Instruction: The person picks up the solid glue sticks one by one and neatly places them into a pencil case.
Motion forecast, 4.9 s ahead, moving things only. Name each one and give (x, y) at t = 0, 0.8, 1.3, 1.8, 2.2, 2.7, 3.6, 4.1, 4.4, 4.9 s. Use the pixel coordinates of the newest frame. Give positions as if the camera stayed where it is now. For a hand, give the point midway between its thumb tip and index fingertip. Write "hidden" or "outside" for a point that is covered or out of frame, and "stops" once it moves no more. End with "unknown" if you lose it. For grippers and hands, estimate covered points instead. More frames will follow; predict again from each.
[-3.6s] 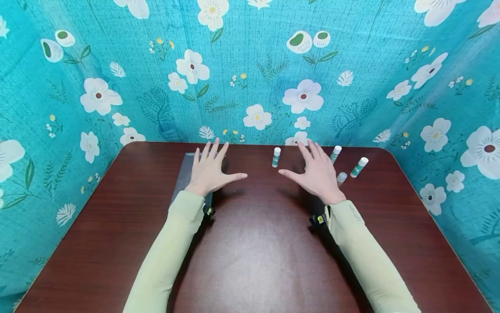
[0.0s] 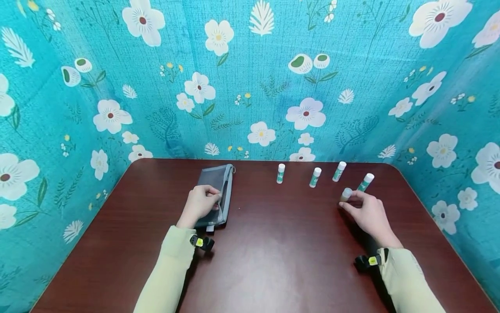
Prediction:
gray mesh pencil case: (215, 196) (231, 197) (236, 198) (238, 199) (240, 201) (239, 202) (246, 206) stops
amber glue stick with translucent cap: (345, 197) (338, 191) (332, 187) (323, 183) (316, 183) (304, 184) (289, 186) (280, 185) (276, 185) (270, 187)
left hand: (225, 195) (236, 197) (240, 197) (243, 198) (246, 200) (249, 202) (251, 205) stops
right hand: (348, 200) (342, 193) (336, 189) (327, 186) (319, 185) (308, 186) (293, 189) (284, 186) (280, 186) (275, 186)

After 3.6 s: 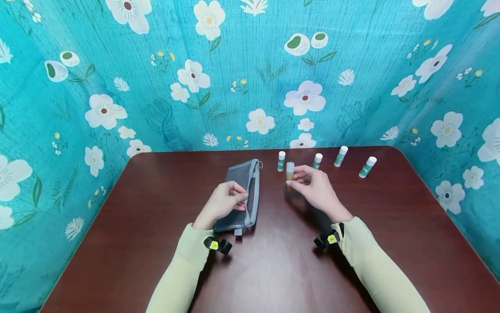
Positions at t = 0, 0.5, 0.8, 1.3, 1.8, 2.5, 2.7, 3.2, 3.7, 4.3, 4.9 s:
amber glue stick with translucent cap: (290, 175) (280, 174) (277, 175) (270, 176) (265, 179) (262, 185) (261, 187) (260, 189) hidden hidden hidden
right hand: (294, 177) (285, 175) (281, 175) (275, 175) (269, 178) (266, 183) (266, 185) (265, 184) (269, 178) (277, 173) (286, 169)

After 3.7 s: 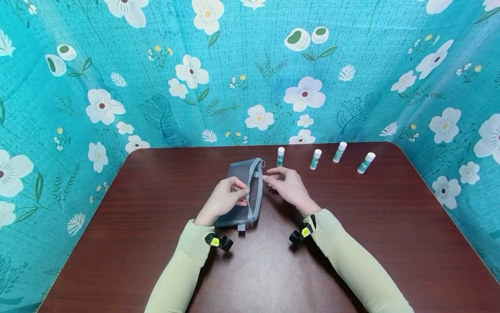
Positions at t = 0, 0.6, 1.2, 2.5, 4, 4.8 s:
right hand: (269, 175) (277, 170) (286, 166) (318, 160) stops

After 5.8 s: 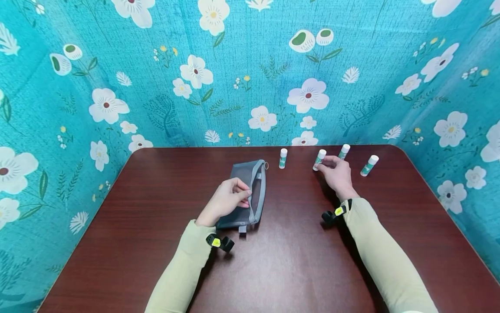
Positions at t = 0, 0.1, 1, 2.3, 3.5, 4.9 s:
green and white glue stick: (319, 160) (319, 159) (317, 156) (298, 157) (275, 173) (263, 189)
right hand: (324, 161) (324, 161) (321, 157) (302, 158) (280, 174) (268, 188)

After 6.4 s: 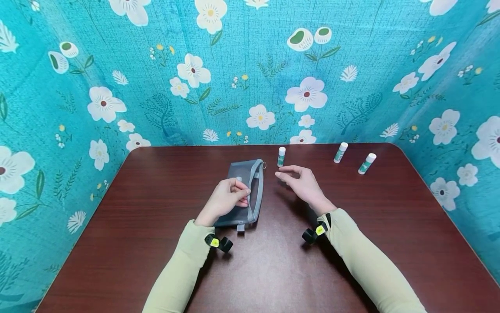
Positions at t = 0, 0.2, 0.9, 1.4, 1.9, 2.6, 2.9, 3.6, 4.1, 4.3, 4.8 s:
right hand: (282, 171) (286, 171) (296, 162) (290, 156) stops

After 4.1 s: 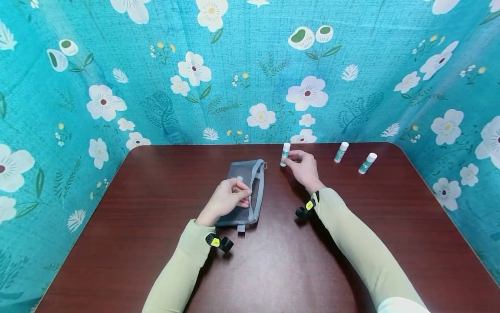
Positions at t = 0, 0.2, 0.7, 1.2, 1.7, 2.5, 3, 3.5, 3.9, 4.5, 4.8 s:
green and white glue stick: (285, 155) (285, 155) (285, 155) (284, 156) (281, 160) (277, 164) (274, 168) (271, 173) (267, 181) (262, 187) (261, 188)
right hand: (289, 156) (289, 156) (289, 157) (289, 159) (285, 162) (282, 166) (279, 169) (275, 175) (272, 182) (267, 188) (266, 189)

